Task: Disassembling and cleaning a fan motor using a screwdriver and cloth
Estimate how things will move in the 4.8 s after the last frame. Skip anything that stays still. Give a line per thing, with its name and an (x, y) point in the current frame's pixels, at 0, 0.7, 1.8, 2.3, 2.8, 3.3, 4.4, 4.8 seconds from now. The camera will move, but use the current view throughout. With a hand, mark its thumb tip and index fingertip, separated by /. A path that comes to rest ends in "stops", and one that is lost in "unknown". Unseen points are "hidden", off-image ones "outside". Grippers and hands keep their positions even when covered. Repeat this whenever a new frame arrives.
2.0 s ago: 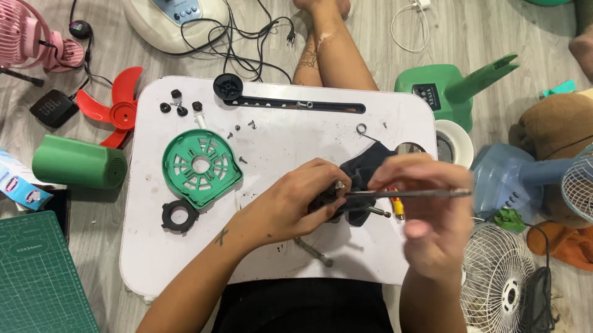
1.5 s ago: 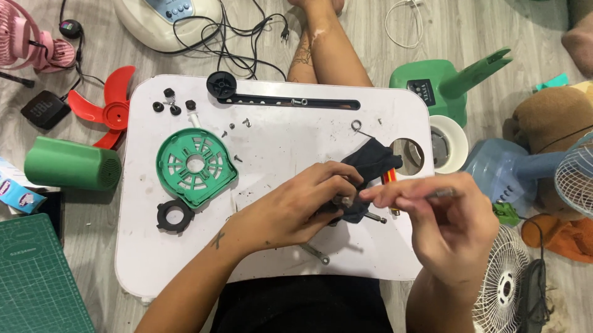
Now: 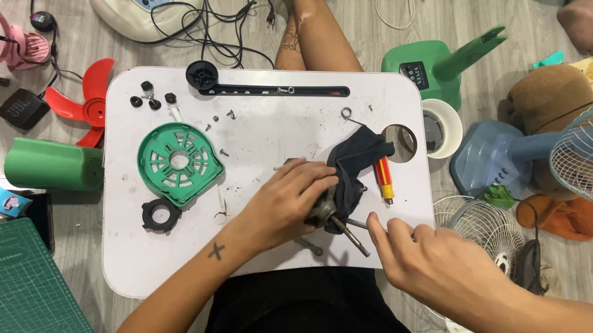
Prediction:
metal fan motor: (308, 196) (299, 173) (296, 153) (292, 148) (293, 152) (296, 162) (299, 172) (275, 167)
steel screwdriver shaft: (375, 228) (353, 235) (340, 225) (334, 239) (368, 200) (376, 190) (349, 144) (402, 85)
black cloth: (355, 166) (355, 166) (355, 166) (355, 166) (355, 166) (358, 157) (333, 152) (347, 142)
left hand: (314, 224)/(334, 181) (316, 191)/(330, 168) (312, 176)/(328, 154) (305, 170)/(321, 148) (316, 179)/(317, 144) (306, 186)/(307, 137) (312, 203)/(309, 137) (294, 193)/(287, 131)
right hand: (408, 241)/(378, 207) (363, 234)/(346, 243) (350, 225)/(339, 228) (343, 244)/(327, 252) (342, 218)/(339, 205) (363, 203)/(362, 194) (338, 148)/(330, 138) (389, 99)/(387, 98)

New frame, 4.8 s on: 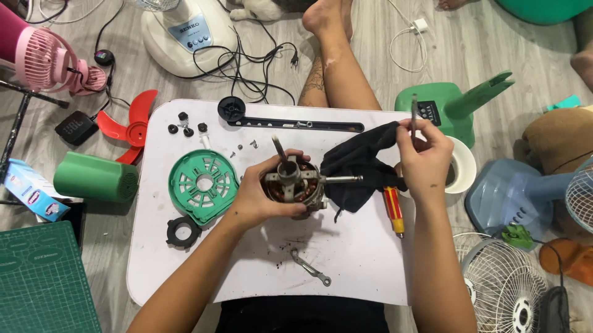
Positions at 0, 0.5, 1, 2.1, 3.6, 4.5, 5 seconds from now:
metal fan motor: (293, 187) (292, 186) (305, 206) (314, 195) (314, 195) (314, 195) (322, 184)
steel screwdriver shaft: (413, 118) (378, 131) (403, 204) (359, 247) hidden (426, 219) (344, 241)
red and yellow screwdriver handle: (394, 210) (394, 210) (397, 206) (351, 237) (309, 246) (391, 259) (379, 300)
left hand: (310, 212)/(305, 156) (304, 195)/(300, 157) (322, 199)/(300, 189) (335, 254)/(339, 228) (301, 257)/(300, 234) (336, 263)/(331, 240) (322, 212)/(322, 167)
right hand: (401, 130)/(399, 129) (382, 144)/(376, 130) (383, 216)/(399, 212) (354, 266)/(353, 262) (329, 275)/(321, 269) (402, 250)/(388, 239) (361, 295)/(343, 270)

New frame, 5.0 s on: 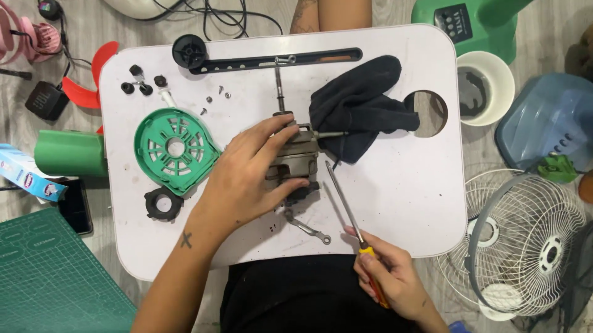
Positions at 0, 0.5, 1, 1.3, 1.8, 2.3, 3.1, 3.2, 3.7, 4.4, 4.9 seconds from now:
metal fan motor: (290, 154) (294, 156) (293, 157) (294, 157) (293, 160) (290, 157) (291, 157) (289, 157) (294, 160) (299, 157) (302, 165)
steel screwdriver shaft: (344, 202) (335, 199) (336, 199) (336, 198) (338, 201) (333, 196) (340, 195) (339, 194) (349, 192) (349, 178) (361, 183)
red and yellow screwdriver handle: (374, 276) (371, 272) (374, 272) (373, 272) (377, 265) (367, 272) (377, 266) (377, 265) (388, 253) (403, 253) (415, 254)
left hand: (305, 181)/(295, 128) (308, 183)/(291, 119) (307, 183)/(294, 127) (307, 184)/(293, 125) (306, 184)/(295, 132) (304, 182)/(289, 129) (317, 175)/(313, 133) (316, 174)/(312, 132) (322, 175)/(314, 133) (327, 169)/(313, 129) (327, 181)/(312, 127)
right hand: (362, 259)/(343, 232) (360, 251)/(339, 224) (360, 249)/(338, 223) (359, 249)/(336, 221) (369, 237)/(340, 213) (361, 241)/(330, 209) (370, 238)/(337, 207) (369, 237)/(338, 206) (366, 239)/(351, 200) (371, 234)/(364, 185) (404, 244)/(375, 204)

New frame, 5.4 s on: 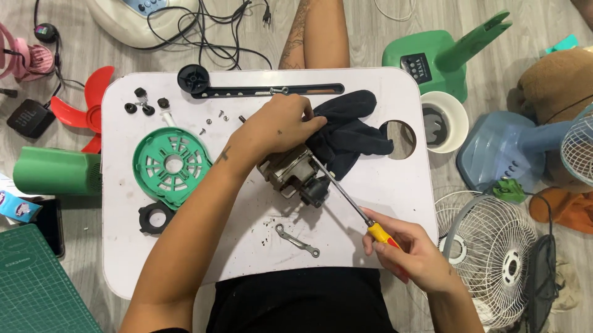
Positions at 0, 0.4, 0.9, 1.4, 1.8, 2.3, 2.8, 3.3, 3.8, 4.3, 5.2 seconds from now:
metal fan motor: (291, 169) (283, 175) (287, 159) (283, 157) (285, 152) (288, 153) stops
steel screwdriver shaft: (342, 191) (323, 205) (307, 201) (301, 206) (299, 201) (305, 203) (307, 207) (301, 205) (306, 205) (305, 205) (313, 199)
red and yellow screwdriver handle: (389, 245) (361, 261) (365, 244) (342, 255) (343, 249) (351, 252) (355, 255) (347, 253) (353, 253) (358, 257) (363, 243)
left hand: (319, 122)/(305, 125) (308, 127)/(311, 128) (295, 113)/(281, 138) (285, 110)/(270, 147) (274, 110)/(265, 154) (283, 113)/(268, 153) (291, 123)/(270, 149) (287, 127)/(269, 155) (284, 114)/(278, 146) (295, 131)/(301, 135) (295, 112)/(310, 141)
right hand: (377, 245)/(360, 209) (349, 261)/(339, 222) (355, 249)/(342, 216) (331, 257)/(321, 223) (330, 252)/(320, 218) (337, 253)/(328, 221) (343, 256)/(332, 225) (335, 254)/(324, 223) (344, 248)/(325, 226) (347, 246)/(324, 223) (345, 240)/(330, 219)

